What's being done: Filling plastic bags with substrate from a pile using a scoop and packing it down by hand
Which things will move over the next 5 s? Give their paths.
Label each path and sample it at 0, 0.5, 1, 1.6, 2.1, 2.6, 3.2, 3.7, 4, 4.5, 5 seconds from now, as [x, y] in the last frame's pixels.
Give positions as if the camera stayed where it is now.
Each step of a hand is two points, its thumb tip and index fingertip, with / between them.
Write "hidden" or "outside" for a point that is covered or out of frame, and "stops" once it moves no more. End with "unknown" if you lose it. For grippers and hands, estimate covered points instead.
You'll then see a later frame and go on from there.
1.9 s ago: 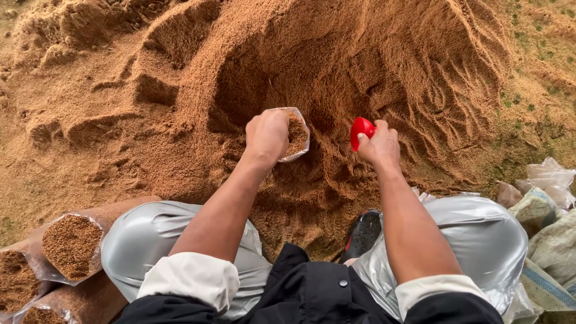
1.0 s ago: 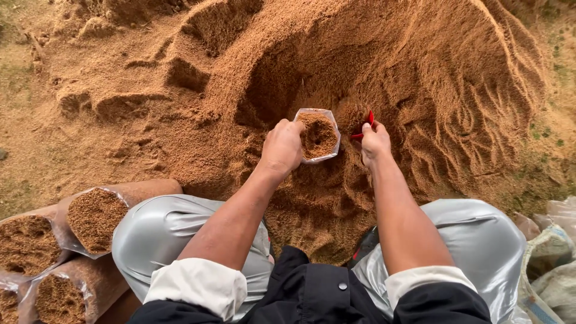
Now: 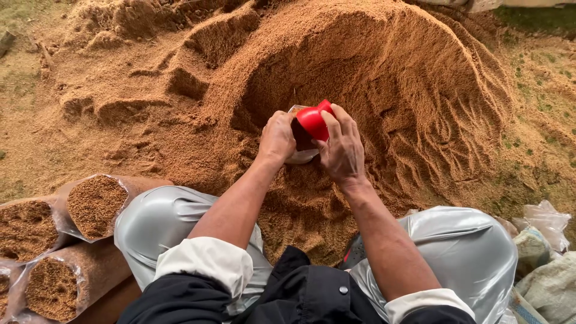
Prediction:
red plastic scoop: [314, 121] [365, 136] [362, 150] stops
left hand: [288, 130]/[300, 123] [280, 139]/[288, 132] [286, 137]/[282, 139] [280, 142]/[280, 146] [284, 143]/[281, 145] [281, 148]/[282, 151] [286, 145]/[285, 155] [283, 152]/[284, 159] stops
right hand: [312, 135]/[323, 110] [371, 139]/[381, 140] [312, 141]/[340, 113] [294, 168]/[303, 136] [297, 170]/[294, 141] [296, 166]/[292, 131] [305, 158]/[302, 134] [308, 160]/[302, 148] [300, 163]/[292, 137] [303, 172]/[299, 132] [309, 171]/[304, 131]

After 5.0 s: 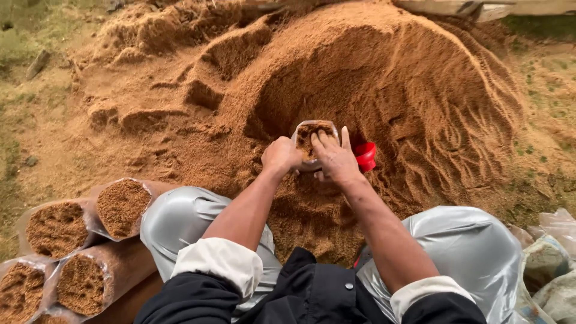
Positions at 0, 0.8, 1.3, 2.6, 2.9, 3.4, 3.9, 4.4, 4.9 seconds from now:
left hand: [299, 154]/[293, 163] [322, 145]/[320, 146] [332, 151]/[331, 151] [297, 134]/[293, 138] [295, 140]/[292, 140] [292, 144]/[290, 142] [292, 151]/[289, 155] [292, 144]/[290, 148] [297, 148]/[287, 146]
right hand: [321, 174]/[315, 134] [335, 147]/[338, 149] [340, 147]/[339, 150] [337, 136]/[336, 138] [340, 139]/[337, 139] [338, 140]/[340, 142] [341, 143]/[337, 145] [337, 134]/[337, 138] [343, 135]/[344, 137]

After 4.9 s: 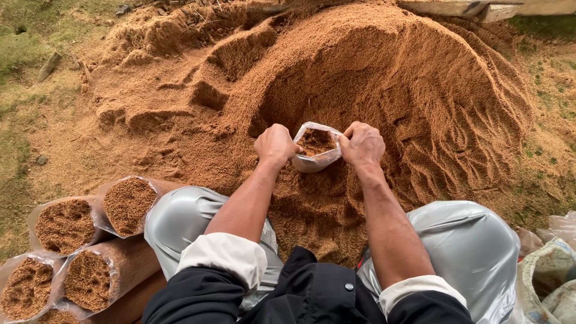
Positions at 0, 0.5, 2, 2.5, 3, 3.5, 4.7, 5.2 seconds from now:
red plastic scoop: [375, 153] [375, 153] [375, 153] [371, 153] [367, 153] [364, 154] [371, 129] [371, 115]
left hand: [298, 150]/[288, 147] [291, 141]/[291, 143] [294, 140]/[286, 125] [302, 128]/[301, 122] [305, 122]/[307, 126] [316, 149]/[320, 151] [310, 143]/[305, 136] [295, 143]/[302, 125]
right hand: [343, 137]/[344, 139] [347, 128]/[345, 134] [325, 153]/[330, 155] [334, 136]/[338, 141] [346, 136]/[336, 136] [370, 146]/[387, 154] [375, 127]/[378, 129] [382, 112]/[377, 114]

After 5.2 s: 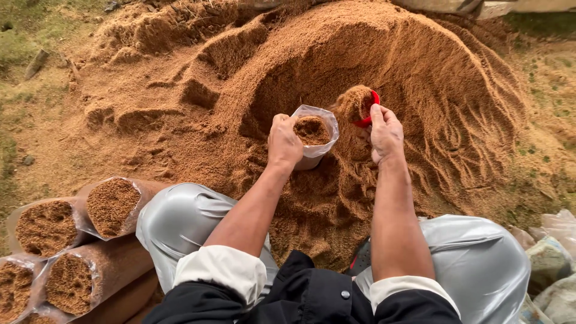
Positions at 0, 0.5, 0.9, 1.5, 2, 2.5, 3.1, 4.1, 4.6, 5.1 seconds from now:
red plastic scoop: [367, 108] [334, 111] [340, 103] [360, 149] [368, 152] stops
left hand: [289, 137]/[297, 119] [291, 132]/[298, 121] [288, 137]/[297, 127] [290, 132]/[278, 129] [291, 132]/[290, 137] [292, 134]/[290, 137] [287, 133]/[287, 140] [292, 145]/[278, 134] [291, 148]/[282, 133] [299, 143]/[296, 139]
right hand: [377, 104]/[373, 107] [330, 115]/[343, 103] [336, 119]/[345, 101] [379, 132]/[391, 137] [301, 176]/[298, 138] [310, 175]/[306, 128] [308, 179]/[292, 134] [313, 171]/[292, 141] [318, 155]/[310, 141] [330, 155]/[328, 156]

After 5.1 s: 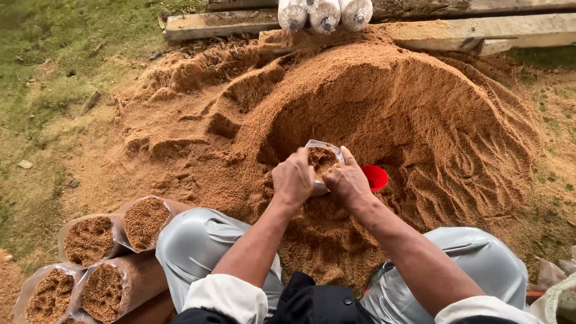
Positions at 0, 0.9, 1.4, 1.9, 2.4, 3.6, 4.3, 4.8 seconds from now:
left hand: [306, 165]/[304, 161] [330, 166]/[325, 171] [336, 173]/[341, 179] [336, 166]/[342, 169] [330, 156]/[329, 157] [301, 159]/[298, 157] [317, 143]/[309, 141] [333, 180]/[330, 182]
right hand: [337, 178]/[336, 179] [335, 163]/[340, 163] [343, 167]/[345, 174] [344, 171]/[348, 175] [339, 163]/[348, 172] [341, 152]/[350, 160] [360, 144]/[364, 153] [380, 188]/[382, 186]

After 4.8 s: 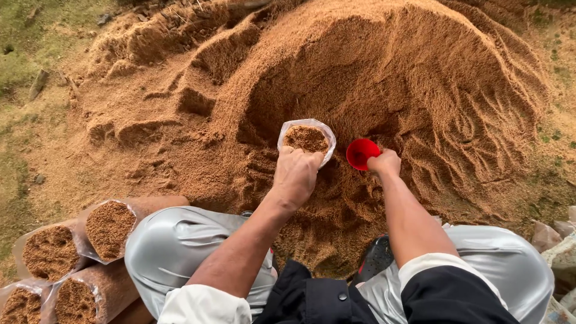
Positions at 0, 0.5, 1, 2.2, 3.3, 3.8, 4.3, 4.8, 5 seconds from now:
red plastic scoop: [363, 154] [454, 130] [440, 115] [353, 135] [298, 153] [379, 144] [374, 167] [375, 184] [375, 184]
clear plastic bag of substrate: [306, 144] [307, 135] [306, 126] [303, 157] [301, 160] [312, 154] [311, 153] [302, 160] [307, 155]
left hand: [319, 164]/[316, 167] [326, 163]/[320, 154] [323, 157]/[318, 142] [290, 163]/[291, 148] [286, 158]/[292, 137] [312, 149]/[301, 140] [323, 169]/[310, 166] [291, 137]/[279, 132] [285, 141]/[287, 143]
right hand: [374, 161]/[376, 158] [464, 138]/[466, 138] [430, 127]/[446, 120] [365, 113]/[364, 115] [310, 153]/[316, 128] [385, 144]/[399, 140] [375, 163]/[396, 163] [295, 176]/[307, 143] [299, 186]/[303, 147]

